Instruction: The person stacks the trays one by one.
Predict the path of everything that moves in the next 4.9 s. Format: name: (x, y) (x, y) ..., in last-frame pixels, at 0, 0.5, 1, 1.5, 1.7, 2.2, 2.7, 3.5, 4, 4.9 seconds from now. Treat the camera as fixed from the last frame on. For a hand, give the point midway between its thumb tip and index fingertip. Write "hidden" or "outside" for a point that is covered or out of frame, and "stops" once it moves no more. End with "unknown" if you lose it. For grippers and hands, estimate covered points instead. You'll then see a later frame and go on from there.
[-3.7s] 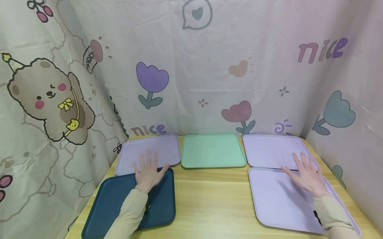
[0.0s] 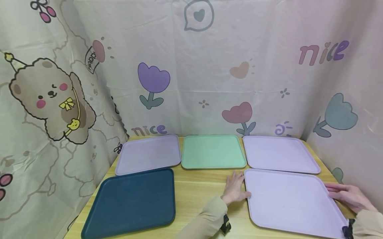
lavender plastic tray: (291, 200) (273, 199) (257, 199) (243, 198) (237, 198) (231, 198) (225, 199) (219, 199) stops
left hand: (247, 186) (230, 188) (214, 188) (202, 189) (197, 189) (191, 190) (185, 188) (178, 187) stops

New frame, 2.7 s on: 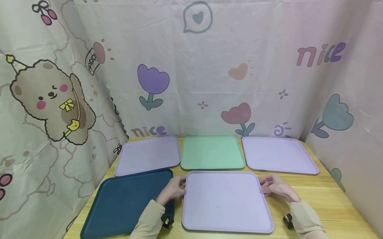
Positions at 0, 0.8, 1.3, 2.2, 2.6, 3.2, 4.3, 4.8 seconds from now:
left hand: (184, 188) (177, 187) (177, 187) (177, 188) (180, 171) (181, 152) (184, 148) (180, 149)
right hand: (259, 190) (253, 191) (253, 190) (252, 187) (247, 167) (239, 152) stops

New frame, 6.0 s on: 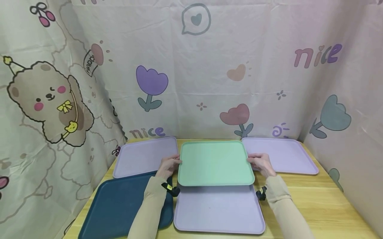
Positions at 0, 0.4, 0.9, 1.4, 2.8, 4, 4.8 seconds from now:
mint green plastic tray: (215, 162) (216, 173) (217, 185) (218, 193) (218, 199) stops
left hand: (177, 160) (177, 168) (177, 177) (176, 185) (175, 192) stops
right hand: (245, 161) (247, 171) (250, 181) (252, 188) (253, 194) stops

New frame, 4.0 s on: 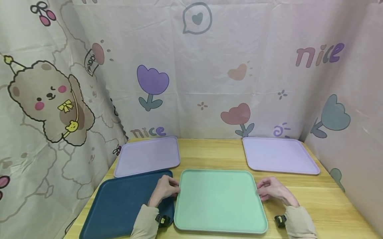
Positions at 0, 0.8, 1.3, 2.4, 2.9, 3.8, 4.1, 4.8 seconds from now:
lavender plastic tray: (278, 155) (278, 155) (278, 155) (278, 155) (269, 155) (267, 154) (262, 153) (244, 152)
left hand: (176, 192) (175, 192) (175, 192) (176, 182) stops
right hand: (255, 194) (255, 194) (255, 189) (242, 164) (235, 164) (297, 161) (294, 159) (275, 159)

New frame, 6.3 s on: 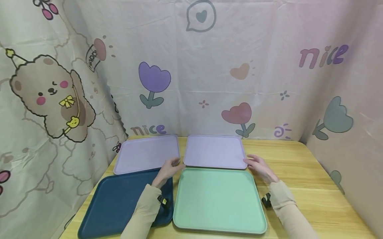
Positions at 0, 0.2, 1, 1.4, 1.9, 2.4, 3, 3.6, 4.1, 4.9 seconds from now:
lavender plastic tray: (215, 151) (215, 152) (215, 151) (215, 152) (215, 149) (214, 151) (216, 160) (216, 176) (217, 184) (218, 193)
left hand: (178, 162) (179, 156) (183, 150) (185, 150) (180, 149) (177, 150) (177, 159) (175, 169) (175, 177) (174, 185)
right hand: (243, 159) (245, 157) (242, 150) (242, 151) (245, 152) (245, 152) (247, 160) (248, 175) (250, 182) (253, 191)

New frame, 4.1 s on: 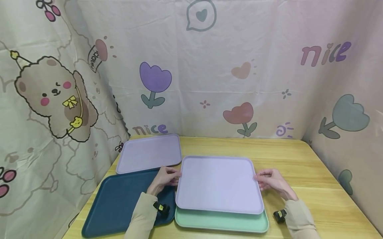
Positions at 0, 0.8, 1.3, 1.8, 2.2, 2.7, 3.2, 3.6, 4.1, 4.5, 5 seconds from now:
lavender plastic tray: (218, 183) (219, 192) (220, 195) stops
lavender plastic tray: (150, 153) (150, 153) (150, 153) (150, 153) (150, 153) (150, 153) (150, 153) (150, 153) (155, 152) (161, 152) (162, 153)
left hand: (177, 176) (176, 184) (179, 171) (181, 170) (181, 170) (181, 171) (178, 165) (178, 159) (182, 158) (180, 155) (131, 155)
right hand: (252, 181) (255, 190) (252, 177) (248, 176) (248, 175) unknown

